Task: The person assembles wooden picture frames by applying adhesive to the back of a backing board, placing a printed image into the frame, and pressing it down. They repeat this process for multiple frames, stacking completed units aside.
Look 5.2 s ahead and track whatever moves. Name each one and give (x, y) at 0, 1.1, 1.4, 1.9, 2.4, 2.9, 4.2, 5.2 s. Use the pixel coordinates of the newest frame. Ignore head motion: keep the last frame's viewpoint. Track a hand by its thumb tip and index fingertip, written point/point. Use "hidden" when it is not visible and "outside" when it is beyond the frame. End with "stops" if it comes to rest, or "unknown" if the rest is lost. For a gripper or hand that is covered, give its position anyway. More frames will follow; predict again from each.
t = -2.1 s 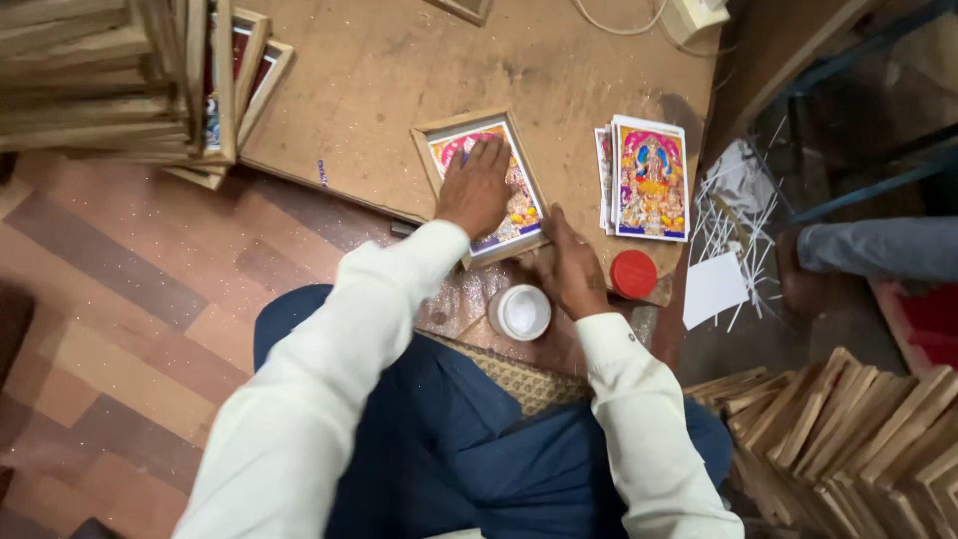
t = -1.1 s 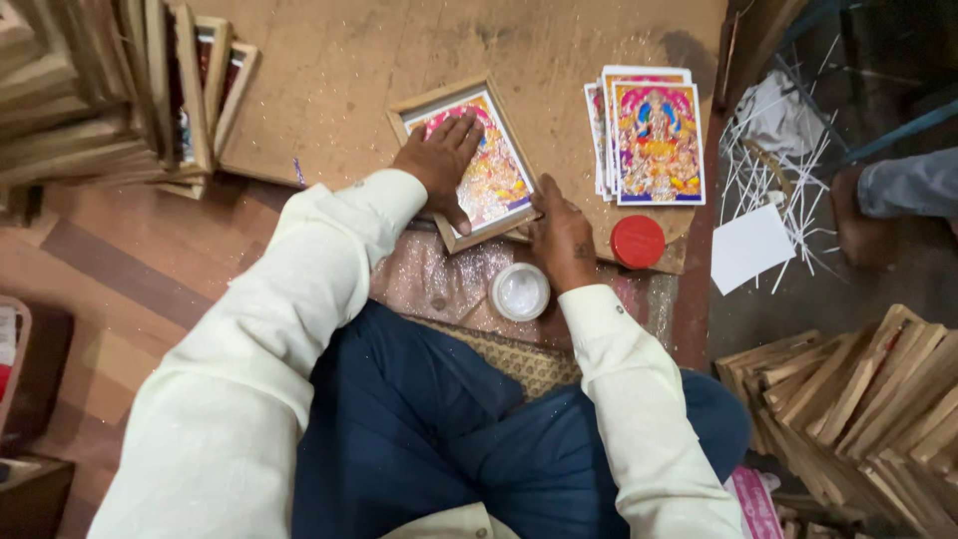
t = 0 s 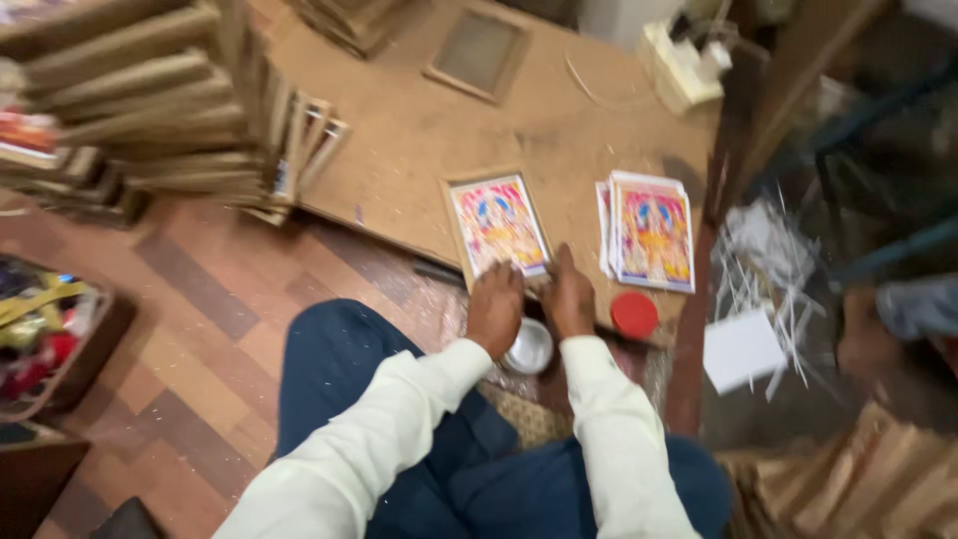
wooden frame with deity picture: (497, 228) outside hidden hidden hidden hidden hidden hidden
empty wooden frame with backing board: (476, 54) (476, 54) (476, 54) (492, 99) (496, 208) (498, 212) (498, 220) (504, 222)
left hand: (515, 295)/(516, 274) (185, 10)/outside (483, 138)/(475, 92) (497, 176)/(512, 167) (460, 239)/(441, 212) (448, 221)/(445, 229) (473, 171)/(457, 173) (544, 195)/(537, 195)
right hand: (545, 286)/(565, 244) (572, 248)/(603, 217) (599, 252)/(638, 218) (640, 246)/(677, 221) (525, 279)/(563, 241) (529, 283)/(558, 236) stops

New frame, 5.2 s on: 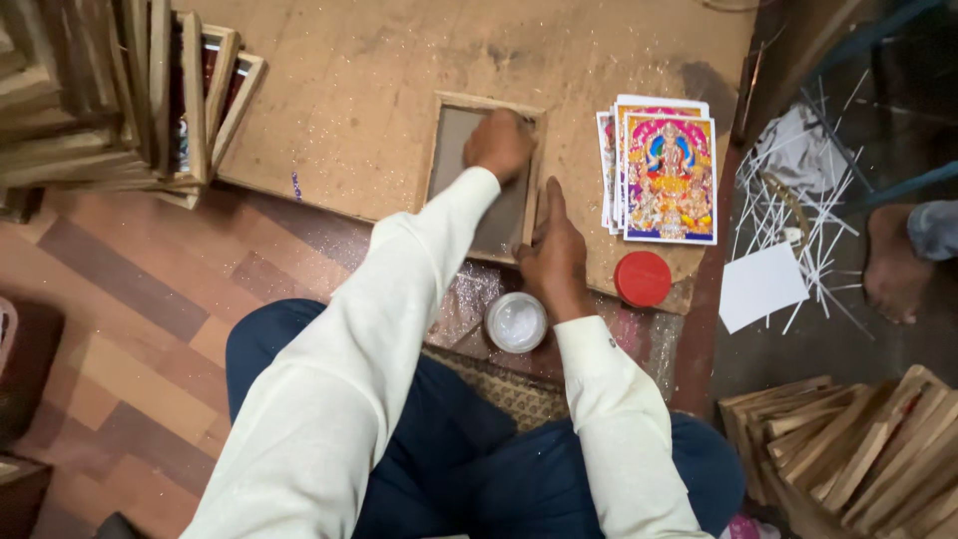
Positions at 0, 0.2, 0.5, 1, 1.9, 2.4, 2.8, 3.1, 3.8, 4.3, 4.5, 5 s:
left hand: (531, 130)/(523, 128) (526, 118)/(516, 128) (515, 114)/(523, 97) (502, 67)/(506, 70) (524, 124)/(513, 122) (375, 159)/(377, 153) (436, 162)/(420, 163) (393, 145)/(392, 143) (424, 134)/(419, 141) (441, 158)/(442, 148) (435, 146)/(433, 139) (416, 122)/(403, 126)

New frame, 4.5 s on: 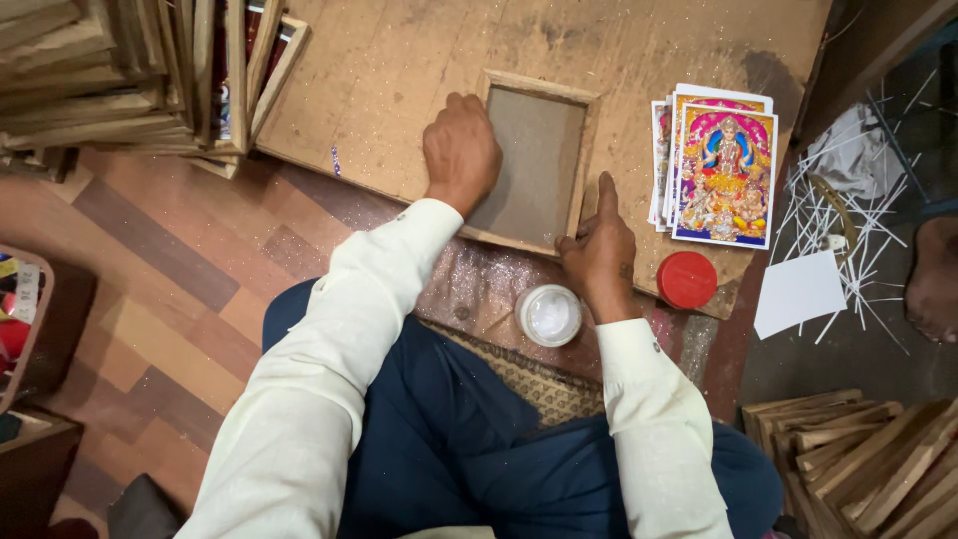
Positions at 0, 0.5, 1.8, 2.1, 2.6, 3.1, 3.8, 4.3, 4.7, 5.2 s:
empty wooden frame with backing board: (528, 163) (522, 169) (613, 110) (560, 158) (606, 157) (598, 150) (604, 177) stops
left hand: (476, 127)/(475, 119) (459, 100)/(445, 103) (444, 45)/(448, 66) (472, 83)/(464, 92) (515, 126)/(503, 102) (513, 117)/(504, 86) (540, 217)/(543, 212) (527, 139)/(528, 142) (530, 209)/(538, 209) (514, 133)/(514, 128)
right hand: (561, 243)/(612, 173) (564, 244)/(616, 175) (642, 219)/(676, 183) (530, 232)/(535, 203) (714, 209)/(782, 187) (716, 207)/(751, 174) (718, 207)/(757, 171) (713, 206)/(755, 171) stops

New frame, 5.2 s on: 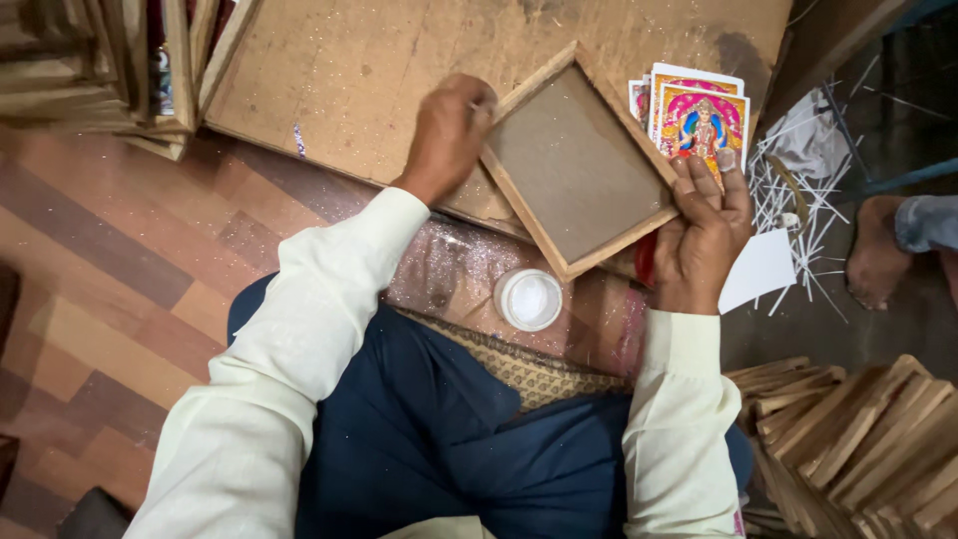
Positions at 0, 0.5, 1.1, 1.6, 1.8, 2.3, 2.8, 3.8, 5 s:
empty wooden frame with backing board: (575, 160) (580, 159) (576, 158) (578, 160) (577, 157) (572, 154) (574, 160) (613, 132) (500, 151)
left hand: (490, 111)/(489, 105) (499, 177)/(509, 174) (497, 120)/(495, 120) (500, 171)/(510, 172) (500, 171)/(502, 173) (500, 176)/(500, 176) (414, 73)/(417, 52) (474, 70)/(455, 45) (490, 142)/(483, 106)
right hand: (683, 189)/(725, 155) (685, 186)/(724, 153) (686, 183)/(727, 150) (685, 181)/(724, 149) (685, 181)/(726, 147) (684, 180)/(725, 141) (683, 178)/(722, 146) (721, 181)/(801, 158) (658, 214)/(700, 165)

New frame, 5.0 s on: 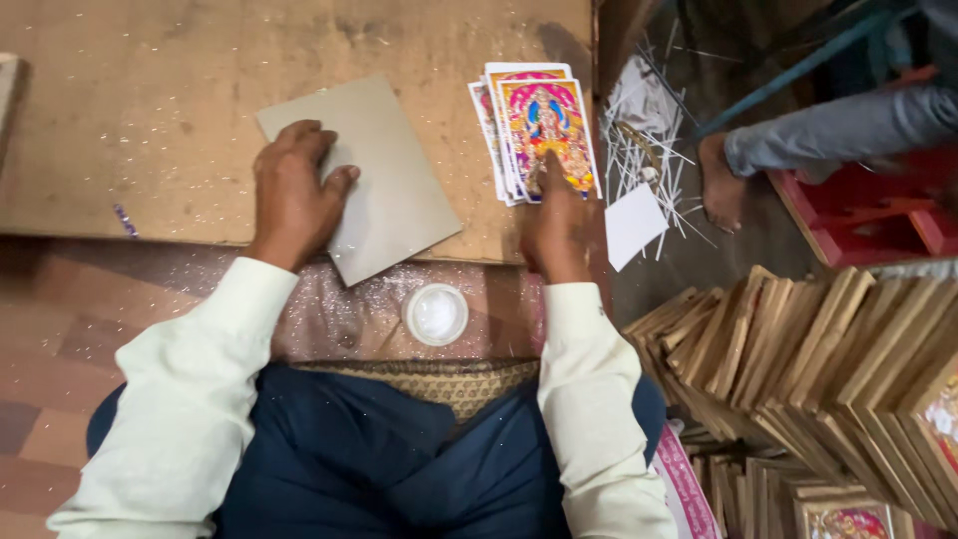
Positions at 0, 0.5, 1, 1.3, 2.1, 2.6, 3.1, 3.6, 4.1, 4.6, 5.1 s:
colorful deity print: (549, 139) (433, 149) (373, 176) (379, 170) (380, 172) (381, 174) (376, 173) (381, 174) stops
left hand: (349, 171)/(331, 137) (364, 155)/(339, 112) (357, 227)/(342, 176) (362, 223)/(349, 170) (314, 151)/(291, 137) (330, 164)/(303, 132) (364, 222)/(339, 168) (360, 219)/(335, 170) (358, 217)/(331, 173) (354, 214)/(331, 178) (350, 201)/(343, 179)
right hand: (531, 200)/(552, 148) (487, 187)/(540, 129) (462, 207)/(501, 169) (471, 324)/(469, 284) (423, 347)/(429, 294) (424, 341)/(440, 297) (415, 211)/(411, 189) (392, 206)/(384, 174) (408, 125)/(407, 99) (402, 114)/(394, 103) (334, 149)/(316, 120)

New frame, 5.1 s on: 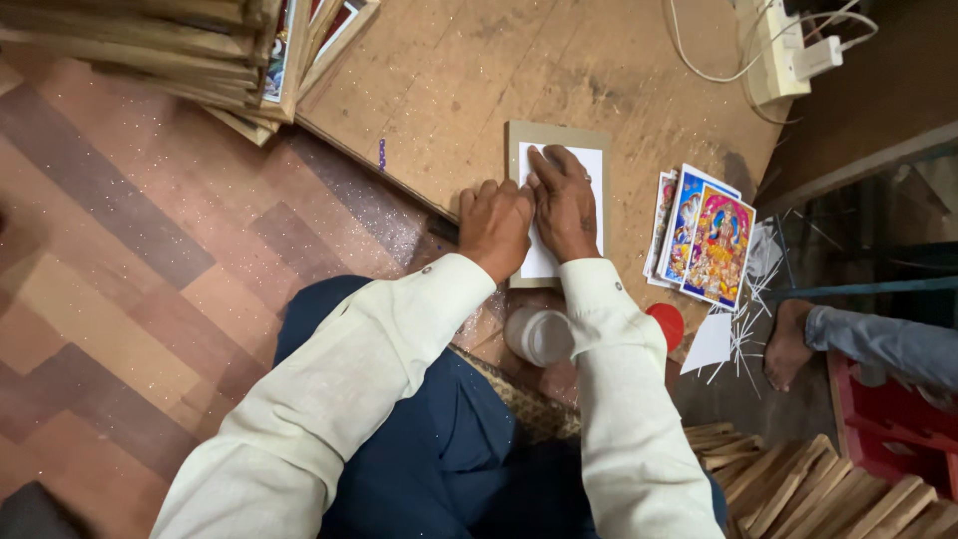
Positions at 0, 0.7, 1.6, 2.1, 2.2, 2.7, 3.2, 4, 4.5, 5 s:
empty wooden frame with backing board: (558, 204) (554, 208) (556, 207) (555, 209) (553, 207) (552, 208) (553, 208) (547, 208) (553, 153) (544, 217)
colorful deity print: (561, 210) (559, 214) (562, 214) (559, 214) (559, 216) (558, 215) (558, 214) (567, 209) (709, 293) (672, 252)
left hand: (521, 222)/(526, 202) (515, 234)/(525, 197) (511, 209)/(523, 206) (519, 227)/(520, 198) (519, 233)/(519, 201) (517, 230)/(519, 202) (521, 232)/(523, 200) (525, 216)/(504, 179) (511, 207)/(504, 198) (523, 295)/(525, 280)
right hand: (534, 177)/(534, 149) (594, 232)/(599, 213) (575, 247)/(570, 220) (531, 304)/(528, 280) (571, 292)/(573, 267) (599, 282)/(604, 265) (568, 195)/(579, 169) (551, 290)/(581, 256) (741, 304)/(733, 263) (696, 295)/(708, 258)

